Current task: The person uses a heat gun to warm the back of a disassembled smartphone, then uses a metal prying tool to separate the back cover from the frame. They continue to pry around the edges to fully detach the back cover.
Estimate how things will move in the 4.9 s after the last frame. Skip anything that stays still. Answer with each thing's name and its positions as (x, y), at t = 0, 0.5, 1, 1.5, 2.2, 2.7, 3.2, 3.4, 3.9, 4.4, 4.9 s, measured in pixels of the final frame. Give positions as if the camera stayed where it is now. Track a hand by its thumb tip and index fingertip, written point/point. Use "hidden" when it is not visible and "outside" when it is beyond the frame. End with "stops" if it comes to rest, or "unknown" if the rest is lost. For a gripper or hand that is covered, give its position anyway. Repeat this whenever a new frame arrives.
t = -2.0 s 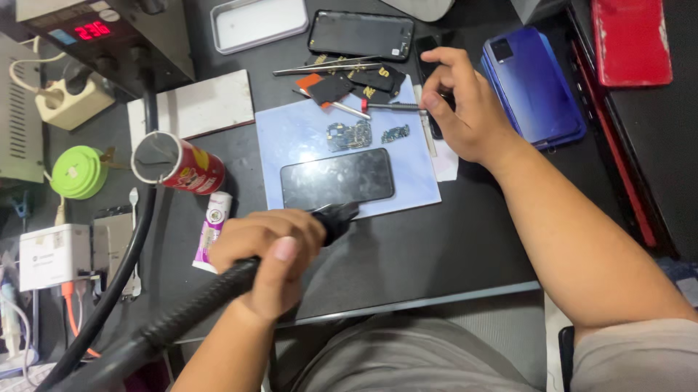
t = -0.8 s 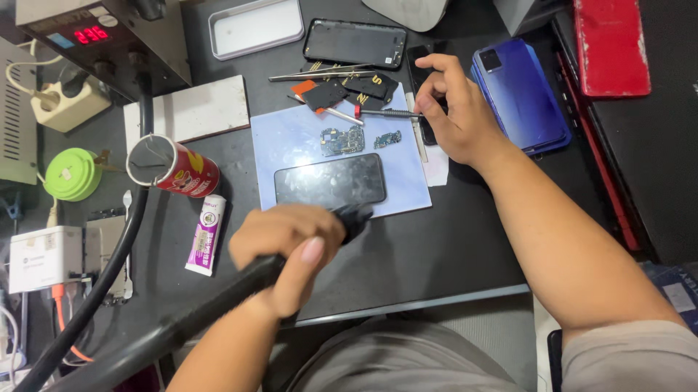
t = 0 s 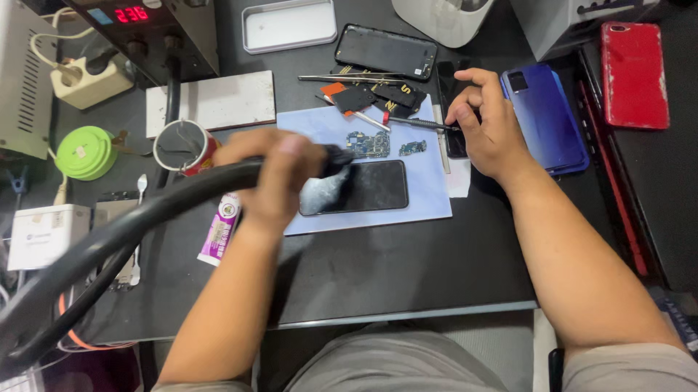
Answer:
black heat gun with hose: (286, 168) (333, 255) (242, 181) (359, 239) (229, 195) (366, 216) (250, 223) (230, 175) (351, 252) (212, 229) (344, 187)
left hand: (291, 139)/(286, 175) (361, 248)/(329, 273) (232, 156)/(227, 191) (388, 239)/(354, 262) (227, 169)/(224, 204) (391, 201)/(365, 231) (250, 212)/(238, 241) (221, 148)/(221, 180) (378, 246)/(347, 271) (206, 217)/(204, 248) (370, 172)/(344, 202)

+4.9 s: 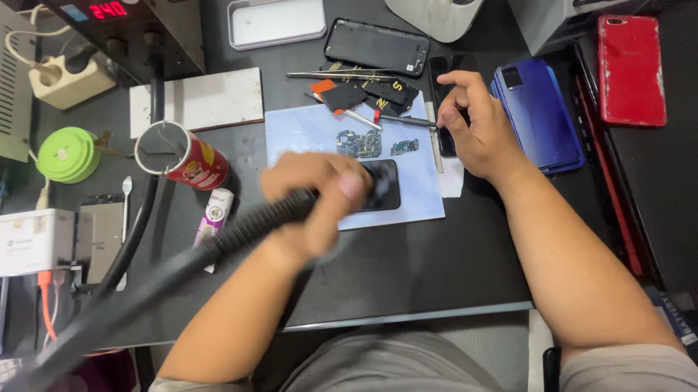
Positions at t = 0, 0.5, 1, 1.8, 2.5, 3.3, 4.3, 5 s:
black heat gun with hose: (327, 194) (254, 221) (356, 185) (201, 205) (342, 194) (192, 218) (284, 252) (202, 198)
left hand: (353, 178)/(327, 208) (249, 212)/(240, 243) (385, 165)/(359, 198) (194, 186)/(190, 220) (376, 175)/(346, 206) (184, 197)/(184, 231) (301, 244)/(274, 272) (200, 172)/(202, 205)

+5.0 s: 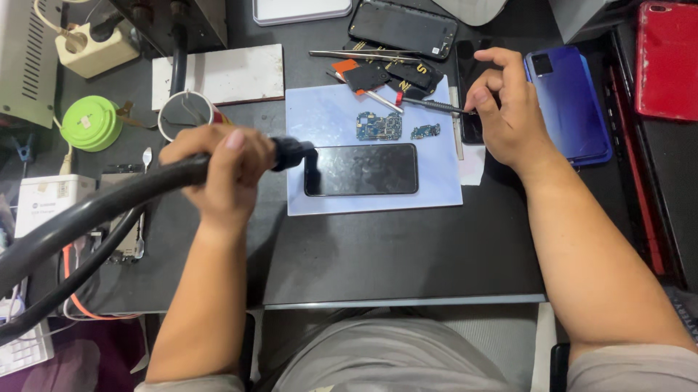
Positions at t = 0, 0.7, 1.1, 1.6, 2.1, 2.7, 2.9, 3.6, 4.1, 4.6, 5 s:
black heat gun with hose: (234, 162) (381, 210) (291, 240) (175, 160) (163, 156) (163, 104) outside outside outside outside outside
left hand: (236, 135)/(233, 170) (410, 199)/(372, 225) (309, 233)/(285, 260) (147, 155)/(184, 173) (244, 151)/(221, 110) (270, 149)/(148, 89) (304, 138)/(235, 99) (351, 173)/(311, 123) (360, 177)/(326, 128) (369, 178)/(350, 148) (348, 156)/(329, 127)
right hand: (472, 89)/(481, 56) (471, 89)/(480, 56) (470, 86)/(479, 54) (471, 94)/(484, 60) (308, 143)/(271, 161) (234, 106)/(231, 121) (195, 2)/(184, 4) outside outside (253, 6)/outside (388, 196)/(385, 129)

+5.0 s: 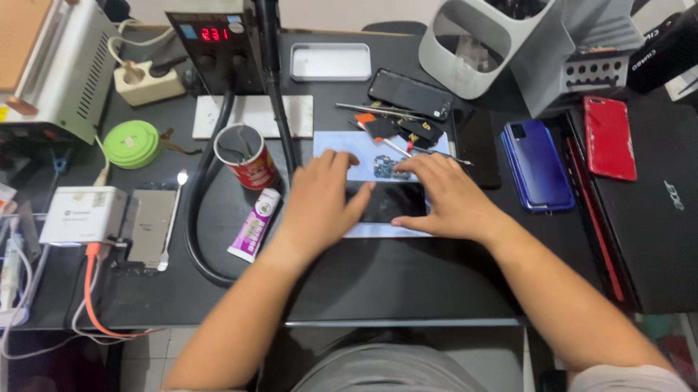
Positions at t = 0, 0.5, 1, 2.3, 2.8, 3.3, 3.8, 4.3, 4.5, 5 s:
disassembled black smartphone: (382, 203) (389, 202) (399, 189) (405, 153) (338, 176) (341, 168) (334, 160) (328, 149) stops
precision screwdriver with red cap: (438, 155) (438, 155) (438, 155) (438, 155) (438, 155) (438, 155) (426, 148) (442, 123) (459, 128) (453, 138)
left hand: (369, 190)/(354, 166) (373, 232)/(379, 176) (386, 215)/(391, 161) (389, 186)/(359, 126) (348, 157)/(342, 157) (314, 148)/(365, 144) (302, 142)/(360, 128) (291, 141)/(346, 121) stops
right hand: (397, 226)/(399, 172) (402, 231)/(402, 176) (407, 214)/(406, 163) (416, 186)/(441, 136) (372, 252)/(386, 230) (431, 165)/(438, 149) (427, 160)/(429, 150) (441, 140)/(447, 133) (451, 134)/(469, 121) (447, 140)/(478, 126)

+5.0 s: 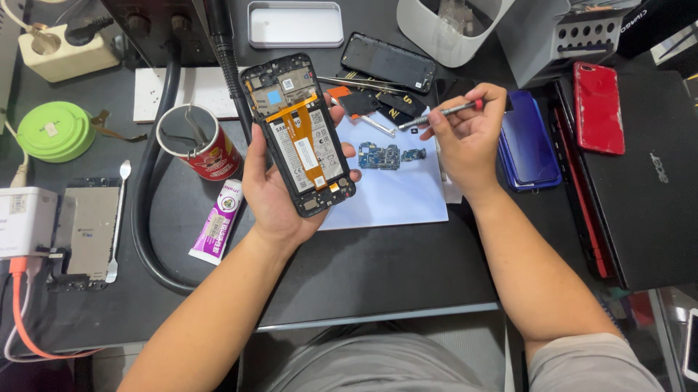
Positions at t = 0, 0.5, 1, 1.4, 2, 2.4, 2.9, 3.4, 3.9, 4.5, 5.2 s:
disassembled black smartphone: (298, 134) (306, 136) (312, 142) (302, 138) (276, 127) (282, 127) (295, 126) (329, 124) (336, 129) (311, 135) (310, 132)
precision screwdriver with red cap: (442, 113) (410, 124) (391, 136) (383, 140) stops
long metal tweezers: (360, 84) (360, 84) (360, 84) (360, 84) (360, 84) (363, 89) (358, 85) (426, 50) (466, 106) (375, 162) (395, 158)
left hand: (250, 124)/(321, 96) (253, 122)/(335, 98) (262, 130)/(354, 119) (252, 128)/(336, 110) (224, 125)/(308, 105) (231, 116)/(312, 97) (252, 121)/(327, 105) (359, 163)/(295, 113) (361, 162)/(303, 113) (277, 122)/(333, 116) (296, 132)/(312, 107)
right hand: (433, 114)/(467, 96) (404, 129)/(436, 123) (395, 139)/(419, 140) (392, 145)/(396, 135) (451, 105)/(458, 99) (396, 104)/(401, 89) (383, 90)/(385, 87) (441, 78)/(446, 76) (423, 123)/(439, 107) (387, 164)/(376, 148) (397, 156)/(400, 156)

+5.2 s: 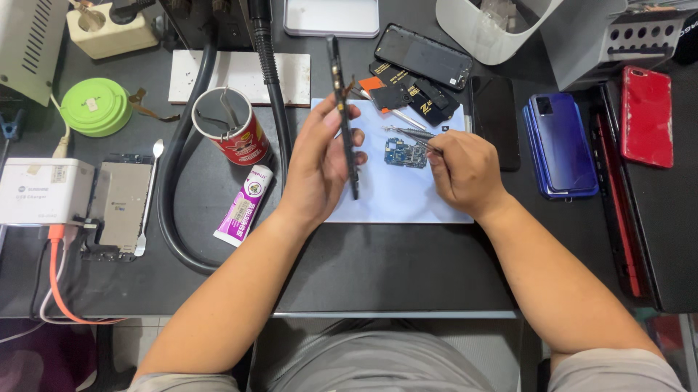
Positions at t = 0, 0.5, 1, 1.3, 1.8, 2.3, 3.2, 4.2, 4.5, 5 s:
disassembled black smartphone: (344, 118) (320, 129) (335, 125) (333, 125) (339, 139) (348, 145) (389, 143) (414, 149) (414, 152) (355, 147)
long metal tweezers: (434, 150) (496, 82) (474, 108) (475, 111) (478, 115) (476, 121) (535, 94) (561, 89) (523, 78) (459, 89)
left hand: (330, 117)/(347, 93) (324, 120)/(353, 93) (353, 138)/(362, 79) (358, 137)/(356, 76) (377, 171)/(369, 97) (385, 178)/(383, 106) (398, 204)/(380, 96) (407, 190)/(403, 106) (406, 202)/(402, 119) (319, 115)/(396, 115)
right hand: (428, 149)/(432, 149) (480, 121)/(469, 120) (435, 156)/(449, 154) (418, 176)/(444, 161) (413, 190)/(444, 169) (398, 187)/(440, 175) (459, 133)/(488, 142) (530, 121)/(513, 131) (508, 118)/(492, 109) (460, 124)/(451, 116)

